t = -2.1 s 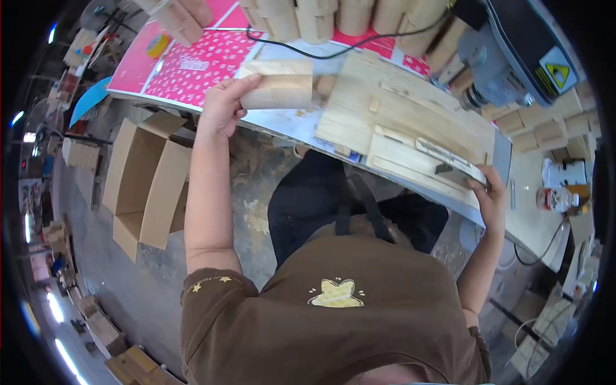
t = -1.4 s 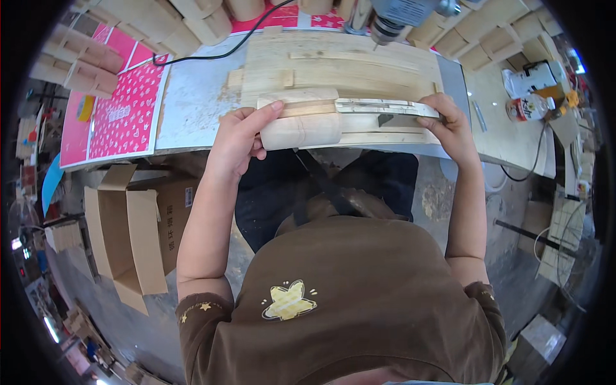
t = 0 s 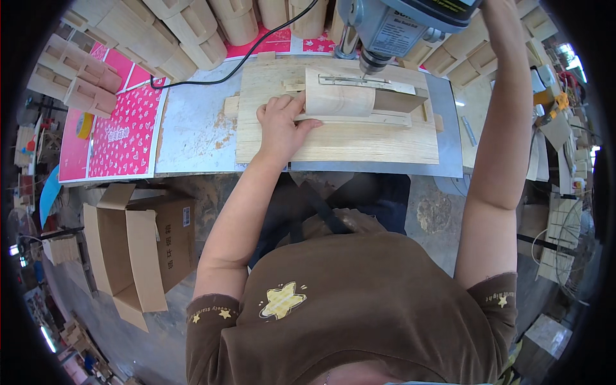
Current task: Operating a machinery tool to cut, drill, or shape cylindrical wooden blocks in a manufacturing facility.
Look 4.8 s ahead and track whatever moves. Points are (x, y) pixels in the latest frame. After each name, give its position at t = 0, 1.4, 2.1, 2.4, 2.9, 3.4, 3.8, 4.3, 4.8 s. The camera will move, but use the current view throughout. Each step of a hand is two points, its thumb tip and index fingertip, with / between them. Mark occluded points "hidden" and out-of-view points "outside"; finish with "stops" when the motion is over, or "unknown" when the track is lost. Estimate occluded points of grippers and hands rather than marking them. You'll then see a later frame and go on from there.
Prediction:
cylindrical wooden block: (340, 93) (372, 92) (368, 90) (370, 93) (359, 93) (336, 122) (179, 128) (110, 145) (54, 91)
wooden jig with metal guide: (387, 104) (415, 108) (411, 102) (413, 104) (405, 103) (385, 133) (371, 140) (375, 142) (386, 146)
left hand: (318, 126)/(309, 94) (352, 122)/(344, 91) (349, 121)/(341, 90) (351, 124)/(344, 93) (340, 121)/(331, 96) (305, 146)/(297, 118) (162, 131)/(162, 125) (114, 144)/(100, 143) (53, 88)/(45, 87)
right hand: outside outside (432, 90)/(421, 82) (488, 68)/(474, 70) (437, 40)/(438, 22) (400, 133)/(402, 117) (420, 143)/(423, 126) (420, 148)/(426, 130) (429, 163)/(434, 145)

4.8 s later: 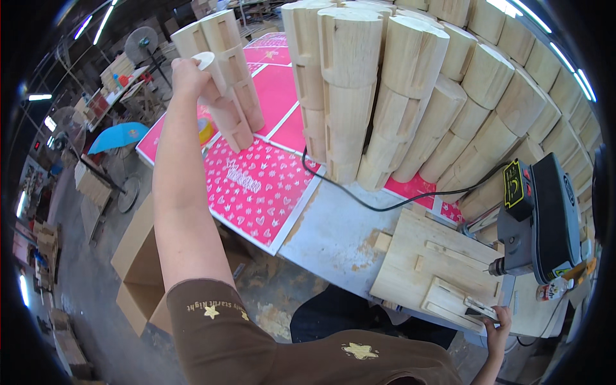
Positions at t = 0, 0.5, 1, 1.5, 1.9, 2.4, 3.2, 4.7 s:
cylindrical wooden block: (211, 81) (216, 81) (218, 82) (222, 84) stops
cylindrical wooden block: hidden hidden outside outside outside (416, 264) (437, 282) (442, 258)
wooden jig with metal guide: (461, 305) (457, 306) (455, 301) (453, 312) (453, 306) (454, 291) (469, 300) (477, 277)
left hand: (205, 73)/(197, 62) (219, 79)/(195, 67) outside outside outside (438, 267)/(439, 240) (445, 237)/(444, 236) (426, 280)/(431, 258)
right hand: (484, 324)/(493, 312) (481, 325)/(489, 315) (477, 320)/(487, 308) (473, 331)/(484, 319) (475, 329)/(484, 318) (479, 302)/(487, 290) (473, 302)/(481, 290) (541, 280)/(540, 279)

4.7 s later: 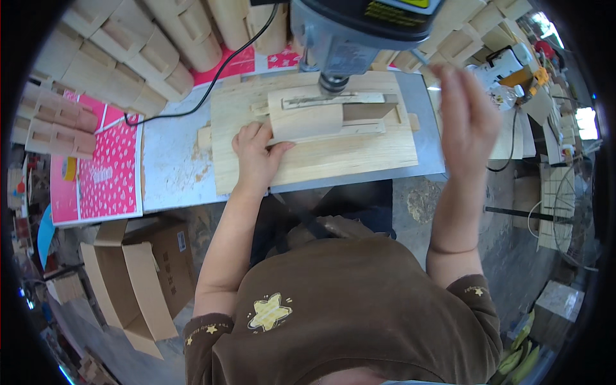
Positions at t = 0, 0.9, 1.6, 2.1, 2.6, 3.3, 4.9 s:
cylindrical wooden block: (306, 114) (326, 112) (331, 111) (335, 111) (308, 121) (294, 148) (306, 113)
wooden jig with metal guide: (360, 113) (379, 113) (374, 114) (387, 115) (359, 123) (349, 147) (358, 115)
drill press feed lever: (426, 61) hidden (400, 73) hidden hidden hidden (427, 59)
left hand: (291, 147)/(279, 121) (305, 141)/(295, 116) (308, 142)/(298, 122) (317, 139)/(304, 116) (289, 147)/(278, 128) (276, 139)/(270, 154) (291, 146)/(275, 124)
right hand: (439, 73)/(438, 73) outside (386, 106)/(383, 101) outside (380, 116)/(384, 101) (376, 139)/(378, 122) (458, 63)/(446, 50)

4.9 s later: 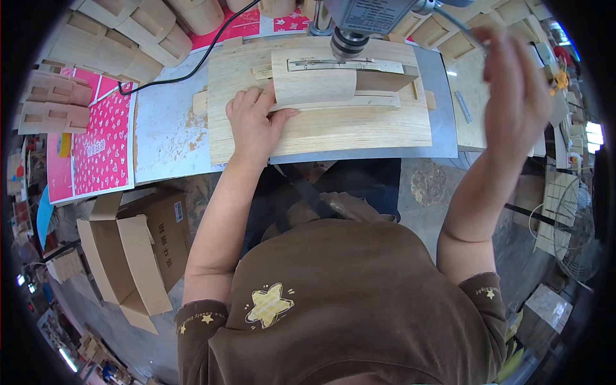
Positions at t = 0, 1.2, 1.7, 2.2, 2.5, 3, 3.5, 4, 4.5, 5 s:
cylindrical wooden block: (314, 78) (342, 76) (343, 78) (345, 76) (338, 79) (248, 115) (276, 117) (307, 111) (335, 79) (314, 76)
wooden jig with metal guide: (372, 84) (397, 85) (395, 84) (399, 84) (386, 90) (348, 113) (361, 116) (366, 115) (382, 91) (372, 84)
drill press feed lever: (462, 29) (461, 18) (431, 43) hidden hidden hidden hidden hidden hidden hidden
left hand: (296, 113)/(280, 87) (316, 109)/(305, 79) (317, 110)/(304, 79) (321, 107)/(305, 79) (312, 109)/(303, 82) (212, 102)/(224, 112) (252, 100)/(248, 117) (285, 98)/(275, 117) (322, 128)/(296, 88) (295, 111)/(278, 91)
right hand: (497, 41)/(484, 24) (507, 17)/(484, 12) (422, 78)/(422, 69) unknown

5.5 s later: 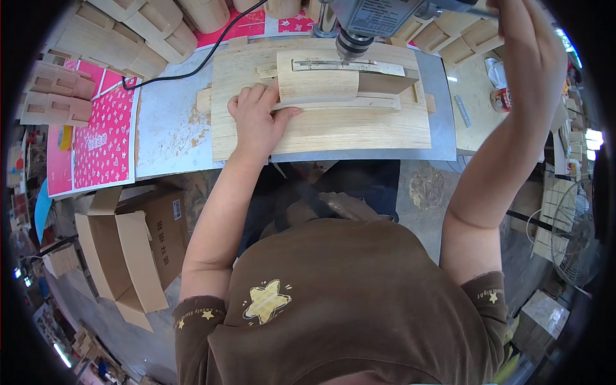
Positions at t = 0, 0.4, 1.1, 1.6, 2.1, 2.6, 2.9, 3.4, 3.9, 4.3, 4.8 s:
cylindrical wooden block: (318, 78) (319, 78) (348, 77) (349, 78) (348, 77) (346, 78) (240, 104) (132, 133) (104, 163) (107, 156) hidden
wooden jig with metal guide: (375, 86) (376, 86) (399, 86) (395, 89) (400, 86) (392, 91) (362, 105) (337, 141) (342, 137) (345, 133) (352, 133)
drill press feed lever: (472, 11) (431, 40) (431, 42) (431, 44) hidden hidden hidden hidden hidden hidden hidden
left hand: (300, 110)/(283, 92) (299, 112)/(284, 81) (322, 110)/(309, 77) (323, 109)/(311, 77) (325, 109)/(311, 76) (323, 107)/(306, 79) (225, 121)/(213, 97) (112, 150)/(133, 135) (116, 157)/(101, 161) (126, 153)/(109, 162) unknown
right hand: outside (416, 74)/(413, 59) unknown

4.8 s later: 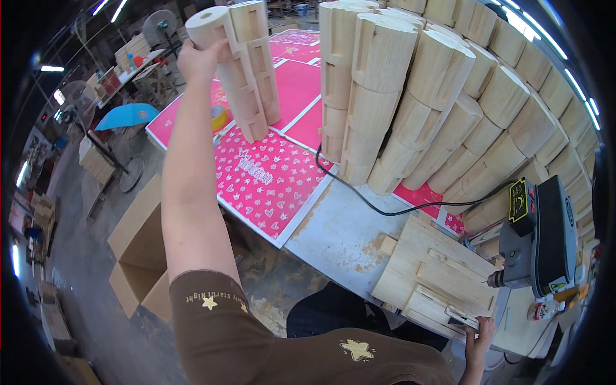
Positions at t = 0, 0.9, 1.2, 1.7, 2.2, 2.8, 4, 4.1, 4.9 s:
cylindrical wooden block: (439, 68) (439, 68) (439, 68) (434, 60) (442, 80) (471, 135) (452, 290) (455, 288) (449, 272)
wooden jig with metal guide: (443, 314) (440, 312) (438, 311) (438, 312) (438, 312) (438, 315) (473, 306) (475, 303) (475, 292)
left hand: (227, 38)/(202, 40) (316, 40)/(273, 19) (409, 77)/(359, 33) (450, 85)/(413, 37) (453, 93)/(409, 41) (477, 166)/(462, 90) (428, 309)/(434, 278) (428, 307)/(437, 278) (426, 288)/(436, 265)
right hand: (468, 330)/(477, 321) (464, 331)/(475, 321) (463, 326)/(474, 317) (460, 325)/(473, 315) (461, 324)/(474, 313) (461, 324)/(473, 313) (474, 305)/(484, 294) (476, 302)/(486, 291) (573, 230)/(566, 222)

